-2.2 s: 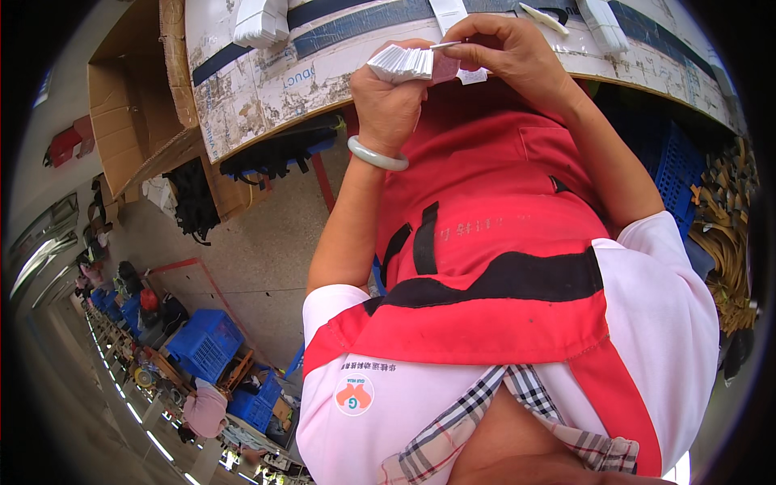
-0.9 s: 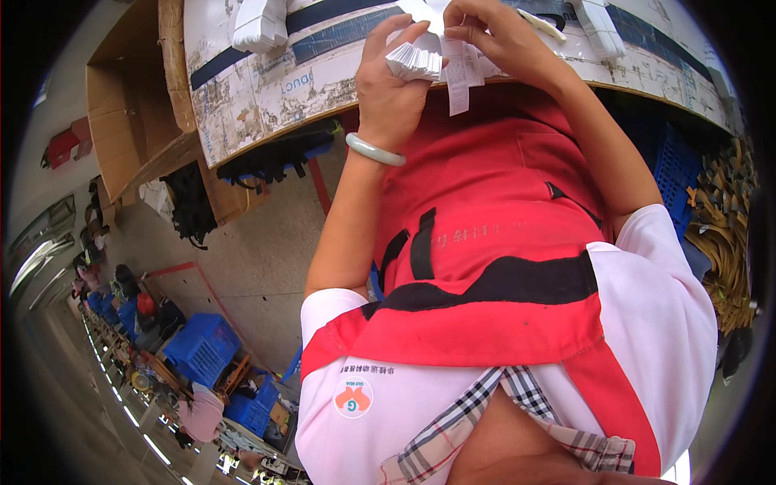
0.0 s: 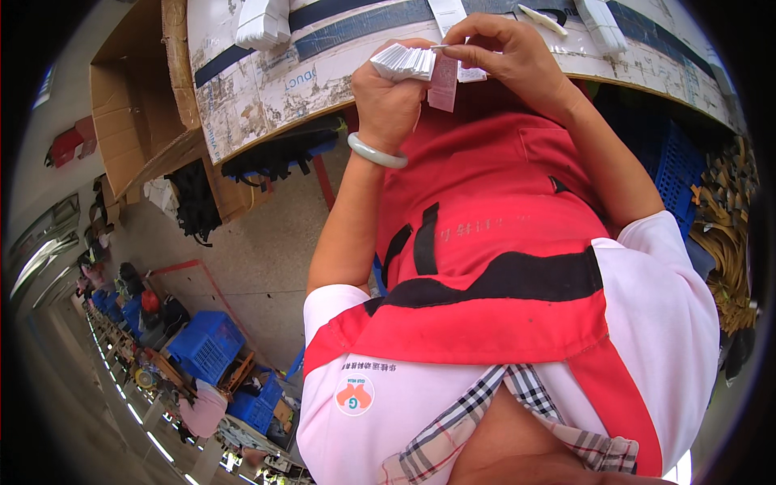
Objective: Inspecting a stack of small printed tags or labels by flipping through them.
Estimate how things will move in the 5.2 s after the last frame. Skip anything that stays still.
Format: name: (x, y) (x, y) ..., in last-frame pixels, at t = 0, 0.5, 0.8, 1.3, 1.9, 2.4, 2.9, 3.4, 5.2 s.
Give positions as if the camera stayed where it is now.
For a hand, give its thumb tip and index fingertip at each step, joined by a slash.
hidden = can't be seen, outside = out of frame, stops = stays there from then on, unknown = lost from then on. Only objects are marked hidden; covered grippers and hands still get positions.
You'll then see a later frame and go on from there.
bundle of folded white labels: (404, 63) (412, 71) (410, 68) (403, 57) (405, 65) (403, 68) (399, 71) (416, 103) (394, 54)
white printed label: (444, 75) (431, 111) hidden hidden hidden hidden hidden hidden hidden
white printed label: hidden hidden (457, 39) (445, 61) (443, 66) (446, 78) (445, 116) (442, 140) hidden
left hand: (434, 59)/(435, 49) (436, 60)/(445, 65) (442, 63)/(445, 61) (424, 62)/(427, 43) (434, 61)/(435, 49) (435, 61)/(436, 53) (422, 56)/(437, 62) (439, 95)/(447, 100) (430, 55)/(430, 49)
right hand: (454, 52)/(448, 46) (442, 49)/(438, 52) (451, 10)/(456, 6) (458, 36)/(459, 28) (456, 53)/(452, 45) (454, 57)/(448, 52) (448, 87)/(451, 89) (452, 96)/(438, 76) (520, 12)/(520, 0)

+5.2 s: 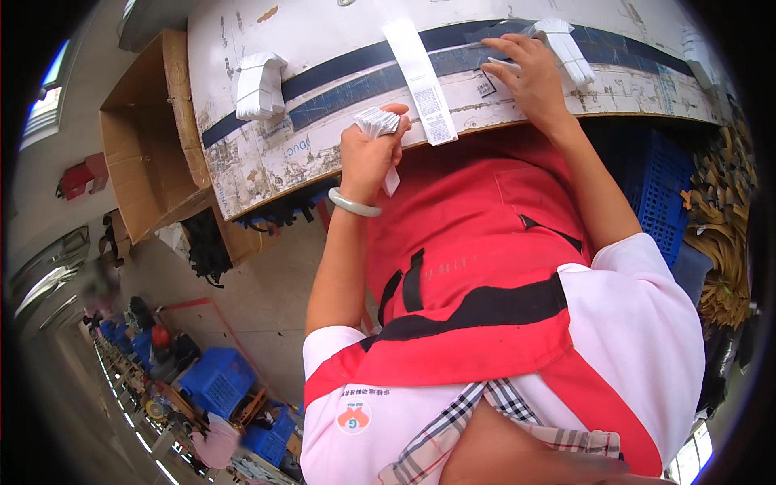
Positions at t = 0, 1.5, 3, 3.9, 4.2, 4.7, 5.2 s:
bundle of folded white labels: (377, 122) (383, 123) (395, 159) (392, 139) (395, 130) (396, 128) (388, 132)
white printed label: (421, 82) (435, 88) (436, 177) hidden hidden hidden hidden
white printed label: hidden hidden hidden (436, 93) (440, 93) (442, 95) (423, 134)
left hand: (408, 121)/(409, 114) (409, 121)/(410, 113) (424, 155)/(426, 151) (418, 140)/(422, 129) (419, 132)/(421, 121) (418, 134)/(418, 117) (408, 136)/(412, 116)
right hand: (489, 63)/(488, 51) (437, 79)/(433, 72) (441, 162)/(444, 160) (433, 85)/(432, 77) (432, 79)/(432, 72) (435, 74)/(439, 69) (431, 113)/(426, 107)

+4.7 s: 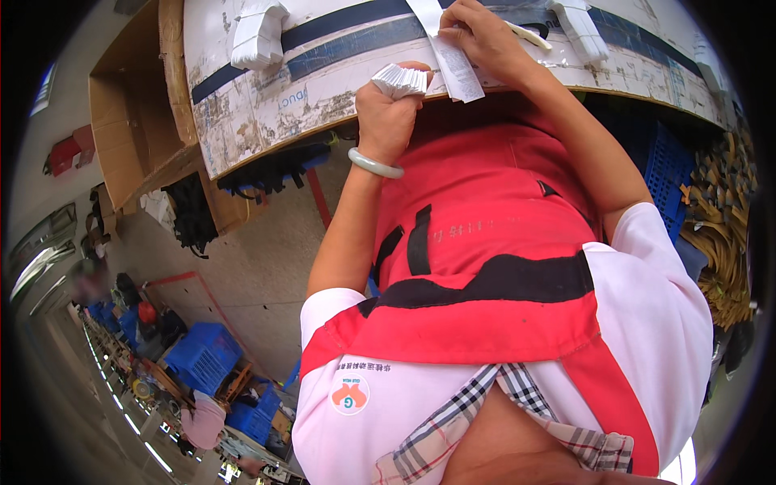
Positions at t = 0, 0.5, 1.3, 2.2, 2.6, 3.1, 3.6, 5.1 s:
bundle of folded white labels: (400, 81) (393, 82) (393, 90) (430, 145) (417, 128) (414, 121) (400, 84) (399, 94)
white printed label: (450, 53) (432, 83) (434, 96) (438, 147) hidden hidden hidden hidden
white printed label: hidden hidden hidden hidden (446, 54) (447, 50) (446, 54) (446, 116)
left hand: (424, 88)/(425, 71) (414, 87)/(419, 67) (418, 91)/(424, 77) (395, 100)/(453, 118) (443, 121)/(446, 125) (446, 118)/(444, 117) (433, 85)/(431, 79) (428, 91)/(430, 86)
right hand: (443, 32)/(447, 27) (442, 61)/(436, 57) (448, 70)/(444, 70) (437, 110)/(437, 106) (441, 111)/(435, 107) (443, 33)/(444, 27) (441, 34)/(446, 30) (450, 97)/(448, 95)

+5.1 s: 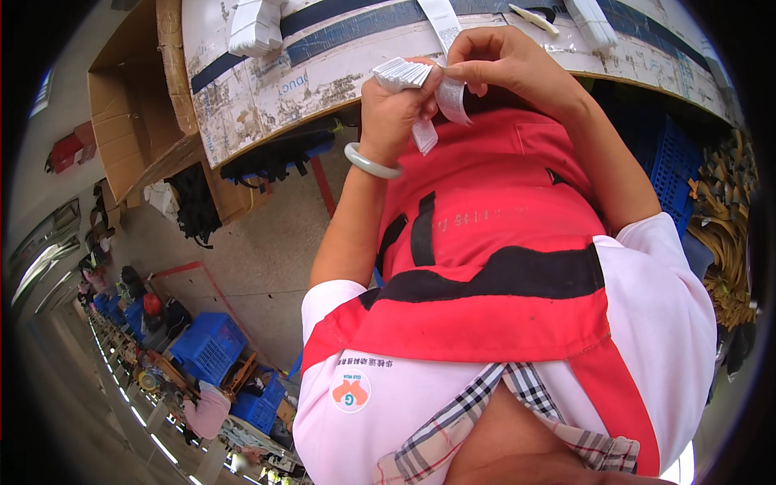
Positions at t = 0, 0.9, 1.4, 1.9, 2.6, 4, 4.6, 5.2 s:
white printed label: hidden (451, 38) (446, 55) (438, 68) (439, 118) hidden hidden hidden
white printed label: hidden hidden hidden hidden hidden (436, 55) (437, 75) (440, 84)
left hand: (432, 73)/(435, 68) (440, 75)/(436, 70) (423, 51)/(417, 34) (431, 75)/(429, 54) (426, 65)/(439, 65) (427, 64)/(421, 45) (427, 65)/(424, 53) (429, 69)/(427, 61)
right hand: (455, 78)/(453, 77) (444, 16)/(449, 11) (445, 27)/(449, 23) (452, 54)/(446, 48) (445, 77)/(442, 80) (452, 52)/(443, 41) (447, 55)/(439, 50) (444, 60)/(441, 61)

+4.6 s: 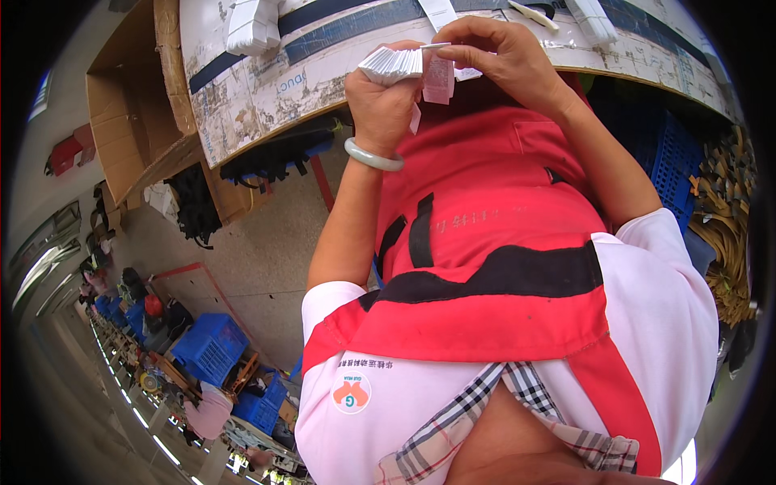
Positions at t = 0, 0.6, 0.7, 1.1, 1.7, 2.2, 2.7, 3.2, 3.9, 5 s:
bundle of folded white labels: (392, 65) (396, 71) (397, 71) (408, 80) (399, 58) (397, 54) (395, 66) (399, 71) (406, 73) (402, 59)
white printed label: (438, 72) (440, 81) (446, 92) (430, 120) hidden hidden hidden hidden hidden hidden
white printed label: hidden hidden hidden (439, 20) (450, 54) (440, 63) (438, 71) (452, 90) hidden hidden
white printed label: hidden hidden hidden hidden hidden hidden hidden hidden (455, 41) (441, 62)
left hand: (427, 62)/(424, 50) (429, 66)/(427, 58) (430, 68)/(429, 62) (428, 70)/(440, 70) (431, 53)/(419, 30) (423, 68)/(427, 44) (422, 68)/(428, 52) (433, 69)/(433, 63) (437, 68)/(436, 65) (424, 51)/(413, 26)
right hand: (447, 52)/(439, 47) (444, 57)/(441, 58) (448, 65)/(447, 69) (436, 50)/(432, 47) (449, 21)/(455, 16) (449, 46)/(444, 36) (449, 55)/(443, 50) (455, 70)/(454, 71) (446, 17)/(451, 11) (447, 33)/(452, 27)

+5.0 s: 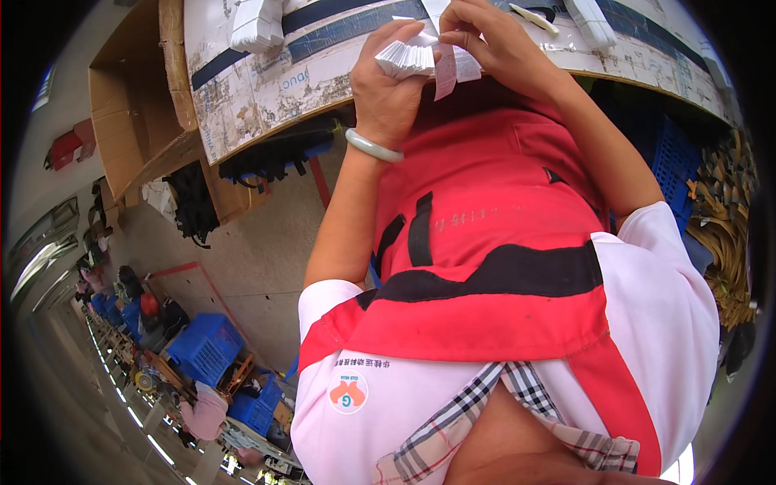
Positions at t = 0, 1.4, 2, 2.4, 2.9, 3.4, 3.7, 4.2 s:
bundle of folded white labels: (405, 59) (400, 73) (417, 113) (434, 120) (443, 125) (392, 47) (405, 15) (409, 32)
white printed label: (444, 63) (461, 111) hidden hidden hidden hidden hidden hidden
left hand: (427, 51)/(417, 27) (429, 68)/(436, 68) (442, 105)/(447, 99) (455, 133)/(459, 124) (469, 133)/(466, 130) (423, 49)/(423, 41) (416, 23)/(419, 20) (428, 38)/(436, 31)
right hand: (450, 35)/(455, 29) (452, 74)/(451, 74) (444, 126)/(424, 88) (453, 140)/(427, 98) (459, 105)/(458, 97) (512, 15)/(508, 0) (472, 22)/(463, 16) (467, 27)/(462, 15)

